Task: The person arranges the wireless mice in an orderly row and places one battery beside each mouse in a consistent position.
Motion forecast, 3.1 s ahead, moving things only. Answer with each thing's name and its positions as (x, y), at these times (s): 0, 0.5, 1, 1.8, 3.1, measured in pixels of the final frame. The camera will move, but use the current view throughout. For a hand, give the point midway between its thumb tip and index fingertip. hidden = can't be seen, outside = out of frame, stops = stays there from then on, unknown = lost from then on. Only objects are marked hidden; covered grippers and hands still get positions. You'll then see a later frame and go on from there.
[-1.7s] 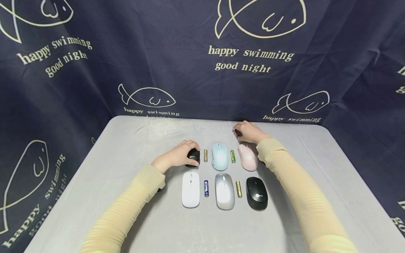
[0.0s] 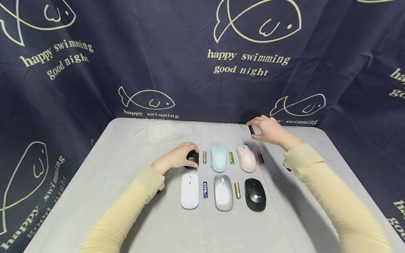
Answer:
dark red battery: (251, 130) (256, 135) (261, 143) (270, 163) (270, 190)
right hand: (254, 131) (259, 135) (264, 144) (273, 163) (273, 191)

